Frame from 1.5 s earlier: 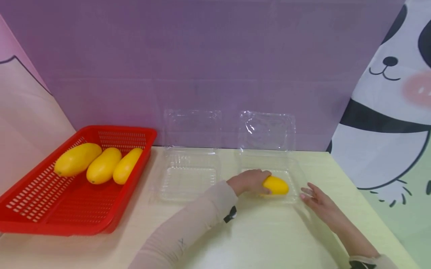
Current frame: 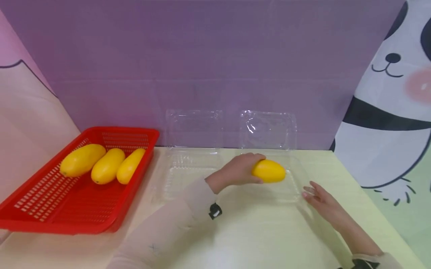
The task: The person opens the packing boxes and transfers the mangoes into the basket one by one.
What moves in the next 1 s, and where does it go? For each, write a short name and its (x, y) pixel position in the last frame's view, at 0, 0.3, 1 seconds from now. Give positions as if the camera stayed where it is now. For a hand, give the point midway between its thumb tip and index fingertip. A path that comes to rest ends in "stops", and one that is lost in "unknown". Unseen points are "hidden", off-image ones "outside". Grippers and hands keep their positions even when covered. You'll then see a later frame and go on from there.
yellow mango: (268, 171) (255, 165) hidden
left hand: (265, 171) (253, 165) unknown

